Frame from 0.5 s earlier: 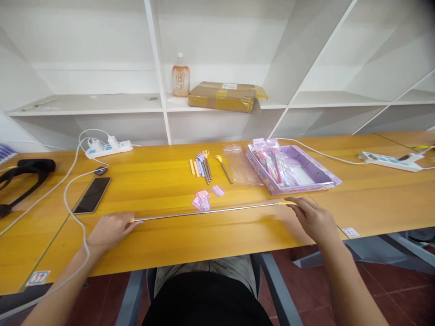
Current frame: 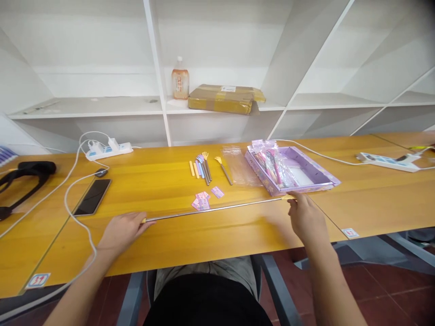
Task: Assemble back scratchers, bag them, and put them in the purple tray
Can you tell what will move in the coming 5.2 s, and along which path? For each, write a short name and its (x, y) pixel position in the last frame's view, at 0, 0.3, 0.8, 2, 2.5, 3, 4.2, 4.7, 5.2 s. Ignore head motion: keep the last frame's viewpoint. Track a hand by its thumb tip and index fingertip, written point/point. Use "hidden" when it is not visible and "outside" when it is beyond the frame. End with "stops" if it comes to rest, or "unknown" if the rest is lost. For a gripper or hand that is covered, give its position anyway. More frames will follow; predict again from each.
yellow telescopic back scratcher: (211, 209) (194, 221) (192, 207) (181, 183) (187, 185) (195, 188) (198, 196) (184, 184) (183, 183)
clear plastic bag: hidden hidden hidden (239, 166) (178, 171) (173, 186) (156, 180) (148, 180) (152, 180)
left hand: (154, 220)/(143, 225) (197, 222)/(188, 227) (188, 207)/(184, 215) (180, 189)/(178, 187) (190, 195)/(193, 193) (195, 203)/(194, 208) (180, 188)/(180, 188) (161, 178)/(161, 181) (164, 179)/(163, 182)
right hand: (288, 200)/(284, 193) (220, 218)/(212, 209) (212, 201)/(212, 199) (248, 167)/(246, 170) (194, 199)/(186, 194) (190, 192)/(191, 194) (199, 196)/(204, 207) (207, 190)/(200, 186) (208, 189)/(203, 184)

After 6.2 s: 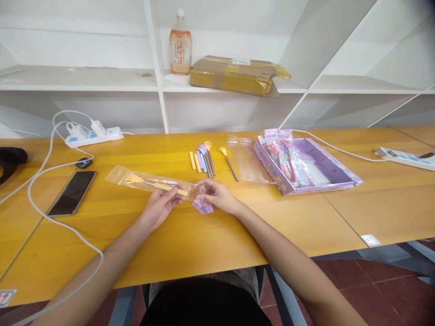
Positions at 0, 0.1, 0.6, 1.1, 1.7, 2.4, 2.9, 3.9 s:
yellow telescopic back scratcher: (156, 185) (159, 185) (163, 190) (166, 191) (169, 193) (176, 194) (179, 214) (190, 262)
clear plastic bag: (153, 184) (156, 184) (157, 186) (159, 185) (161, 186) (171, 190) (179, 214) (190, 255)
left hand: (179, 188)/(179, 192) (181, 190)/(182, 195) (190, 200)/(191, 194) (196, 210)/(192, 197) (197, 209)/(196, 206) (184, 197)/(187, 190) (167, 186)/(172, 180) (188, 196)/(193, 205)
right hand: (196, 198)/(195, 188) (195, 202)/(195, 192) (195, 204)/(197, 202) (195, 210)/(200, 204) (194, 202)/(197, 203) (195, 214)/(199, 215) (200, 213)/(205, 216) (196, 201)/(196, 200)

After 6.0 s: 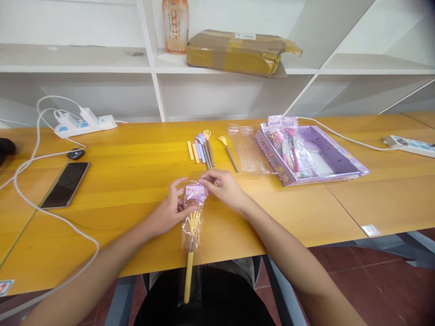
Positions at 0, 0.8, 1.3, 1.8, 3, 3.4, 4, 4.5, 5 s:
yellow telescopic back scratcher: (190, 254) (193, 255) (193, 252) (192, 253) (314, 121) (288, 152) stops
clear plastic bag: (191, 248) (193, 249) (193, 252) (192, 252) (317, 110) (287, 146) stops
pink and purple label card: (194, 192) (194, 197) (193, 193) (192, 194) (336, 72) (283, 122) (277, 121) stops
metal telescopic rod with yellow claw: (229, 153) (229, 153) (229, 153) (229, 153) (229, 153) (229, 153) (223, 150) (189, 149) (176, 162)
yellow handle sleeve: (196, 153) (196, 153) (196, 153) (196, 153) (196, 153) (196, 153) (196, 153) (194, 154) (169, 171)
left hand: (196, 207)/(189, 180) (198, 211)/(197, 191) (195, 205)/(190, 185) (190, 195)/(189, 198) (176, 182)/(178, 180) (180, 185)/(183, 184) (180, 185)/(182, 185) (180, 185)/(182, 185) (171, 178)/(176, 180)
right hand: (199, 181)/(200, 184) (198, 181)/(199, 183) (193, 194)/(197, 194) (192, 196)/(199, 198) (301, 134)/(306, 121) (285, 149)/(289, 143) (226, 153)/(229, 155) (192, 155)/(196, 151) (179, 176)/(183, 179)

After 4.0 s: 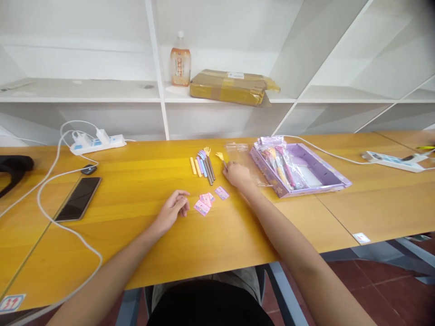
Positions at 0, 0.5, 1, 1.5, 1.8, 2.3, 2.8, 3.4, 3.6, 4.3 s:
metal telescopic rod with yellow claw: (224, 165) (194, 164) (185, 176) (220, 167) (219, 180) (221, 182) (219, 183) (221, 184) (219, 182) (218, 186)
yellow handle sleeve: (198, 168) (198, 168) (178, 183) (184, 196) (186, 200) (189, 203) (186, 200) stops
left hand: (188, 196)/(189, 196) (187, 196)/(188, 196) (180, 190)/(183, 192) (188, 198)/(193, 197) (189, 199)/(195, 200) (191, 202)/(197, 200) (189, 200)/(195, 194) stops
right hand: (227, 168)/(229, 169) (196, 169)/(200, 166) (186, 189)/(190, 191) (215, 167)/(211, 180) (216, 176)/(213, 185) (222, 175)/(213, 185) (217, 178)/(209, 188) (217, 181)/(204, 195) (221, 176)/(207, 188) (234, 169)/(226, 181)

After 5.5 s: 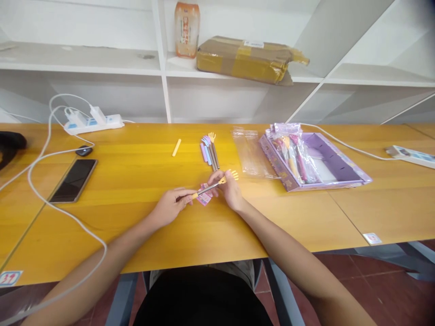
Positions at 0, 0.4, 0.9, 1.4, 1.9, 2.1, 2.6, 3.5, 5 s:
metal telescopic rod with yellow claw: (214, 186) (211, 190) (209, 194) (198, 189) (198, 209) (199, 214) (208, 201) (220, 215) (195, 229)
yellow handle sleeve: (188, 198) (188, 201) (188, 205) (175, 202) (162, 214) (162, 218) (125, 206) (101, 221) (161, 233)
left hand: (193, 196)/(199, 194) (196, 199)/(201, 199) (196, 202)/(201, 202) (183, 200)/(184, 204) (186, 219)/(186, 214) (191, 217)/(187, 216) (152, 208)/(150, 210) (128, 222)/(132, 217) (188, 232)/(190, 228)
right hand: (229, 169)/(210, 185) (222, 176)/(202, 189) (219, 183)/(196, 192) (214, 186)/(217, 164) (214, 210)/(206, 200) (210, 214)/(203, 205) (265, 202)/(252, 196) (303, 211)/(299, 209) (206, 232)/(203, 232)

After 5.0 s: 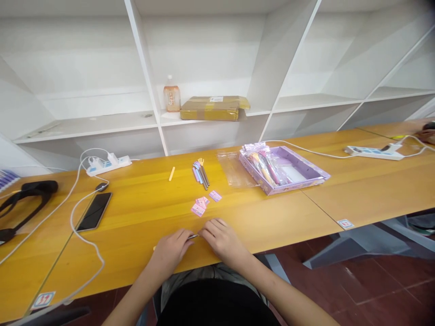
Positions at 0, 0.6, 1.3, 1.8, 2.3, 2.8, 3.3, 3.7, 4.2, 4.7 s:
metal telescopic rod with yellow claw: (195, 235) (210, 216) (214, 224) (201, 242) (201, 241) (203, 219) (213, 223) (208, 229) (200, 238) (202, 232)
yellow handle sleeve: (169, 244) (114, 235) (127, 240) (175, 249) (175, 249) (130, 234) (120, 240) (153, 243) (174, 245) (180, 244)
left hand: (191, 240)/(192, 237) (136, 231)/(138, 232) (148, 240)/(150, 236) (190, 244)/(193, 244) (193, 243)/(193, 247) (152, 231)/(152, 235) (141, 238)/(143, 236) (173, 240)/(175, 239) (194, 241)/(194, 243) (191, 242)/(196, 235)
right hand: (203, 235)/(201, 236) (277, 204)/(272, 206) (272, 215)/(270, 214) (214, 238)/(213, 240) (209, 238)/(211, 242) (252, 213)/(249, 216) (277, 212)/(275, 211) (239, 222)/(234, 224) (209, 236)/(209, 240) (212, 228)/(209, 228)

